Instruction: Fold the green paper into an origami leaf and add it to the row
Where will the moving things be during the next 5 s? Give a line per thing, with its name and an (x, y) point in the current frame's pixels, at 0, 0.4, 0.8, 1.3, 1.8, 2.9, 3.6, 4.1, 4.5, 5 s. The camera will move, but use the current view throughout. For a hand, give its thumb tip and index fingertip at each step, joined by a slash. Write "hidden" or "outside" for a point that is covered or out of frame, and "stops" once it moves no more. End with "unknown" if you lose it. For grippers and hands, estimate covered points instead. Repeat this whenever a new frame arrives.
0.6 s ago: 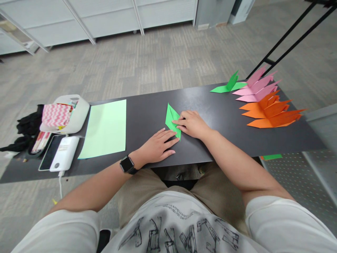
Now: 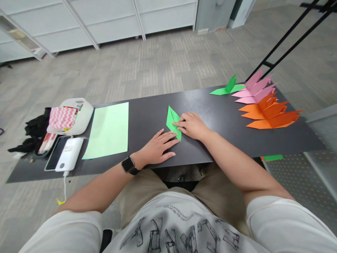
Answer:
left hand: (174, 153)/(178, 141) (171, 149)/(175, 137) (169, 136)/(173, 131) (173, 132)/(172, 121) (174, 134)/(172, 116) (175, 135)/(172, 121) (176, 134)/(174, 119) (177, 132)/(175, 113) (174, 123)/(175, 114) (175, 124)/(176, 114)

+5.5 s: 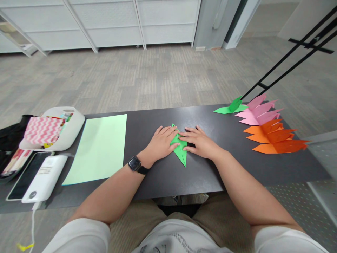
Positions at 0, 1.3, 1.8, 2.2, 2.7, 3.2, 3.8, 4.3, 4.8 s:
green folded origami paper: (180, 145) (179, 146) (180, 146) (180, 145) (181, 146) (178, 144) (179, 144) (180, 139) (180, 137)
left hand: (179, 143)/(180, 132) (179, 143)/(179, 132) (179, 143)/(178, 131) (179, 143)/(179, 129) (179, 143)/(180, 129) (172, 136)/(175, 125) (174, 151)/(176, 144) (176, 145)/(175, 142) (175, 140)/(176, 137)
right hand: (185, 149)/(177, 139) (185, 149)/(178, 139) (185, 148)/(181, 142) (187, 150)/(182, 145) (187, 157)/(182, 144) (183, 139)/(181, 138) (181, 136)/(177, 133) (184, 139)/(182, 141) (188, 133)/(185, 134)

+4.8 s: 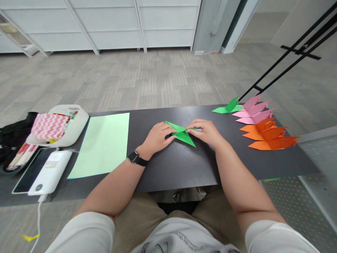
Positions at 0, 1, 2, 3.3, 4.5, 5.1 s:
green folded origami paper: (181, 134) (186, 121) (176, 129) (176, 137) stops
left hand: (175, 136)/(177, 134) (169, 128)/(172, 124) (173, 135)/(174, 132) (175, 141)/(174, 141) (173, 140)/(171, 141) (172, 140)/(171, 141)
right hand: (188, 130)/(185, 131) (192, 123)/(191, 123) (181, 132)/(177, 132) (180, 140)/(180, 141) stops

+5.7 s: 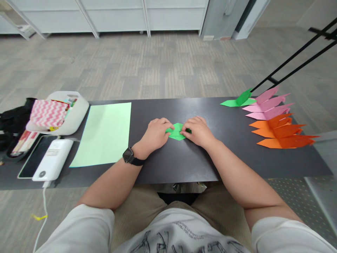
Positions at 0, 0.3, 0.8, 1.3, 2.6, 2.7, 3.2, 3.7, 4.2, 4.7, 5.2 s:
left hand: (167, 132)/(173, 130) (173, 142)/(181, 138) (185, 156)/(182, 142) (185, 156)/(181, 142) (188, 154)/(182, 139) (189, 153)/(183, 139) (192, 153)/(185, 137) (195, 155)/(186, 137) (191, 157)/(185, 140) (175, 137)/(175, 136) (174, 132)/(178, 130)
right hand: (181, 132)/(183, 133) (181, 132)/(183, 133) (181, 132)/(183, 133) (181, 132)/(183, 133) (185, 134)/(183, 133) (185, 134)/(183, 133) (188, 133)/(185, 131) (189, 133)/(185, 130) (192, 129)/(181, 130) (191, 132)/(182, 135) (190, 133)/(184, 136)

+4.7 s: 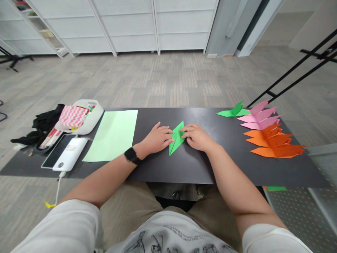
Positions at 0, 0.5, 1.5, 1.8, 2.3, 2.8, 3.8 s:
left hand: (173, 140)/(173, 140) (173, 136)/(176, 135) (175, 146)/(173, 140) (175, 146)/(176, 139) (174, 146)/(176, 140) (173, 145)/(175, 139) (174, 139)/(174, 141)
right hand: (188, 137)/(180, 140) (187, 138)/(181, 140) (181, 140)/(177, 140) (183, 135)/(177, 132) (192, 128)/(188, 123) (190, 133)/(187, 133) (178, 139)/(178, 140)

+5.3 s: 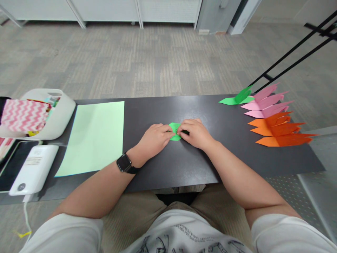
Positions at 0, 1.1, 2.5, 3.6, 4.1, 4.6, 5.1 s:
left hand: (171, 137)/(174, 137) (170, 139)/(175, 138) (175, 146)/(175, 139) (175, 148)/(176, 139) (175, 146)/(174, 140) (167, 141)/(162, 142) (172, 144)/(175, 139)
right hand: (179, 133)/(178, 134) (179, 132)/(179, 134) (179, 132)/(179, 134) (190, 123)/(185, 118) (179, 133)/(176, 129) stops

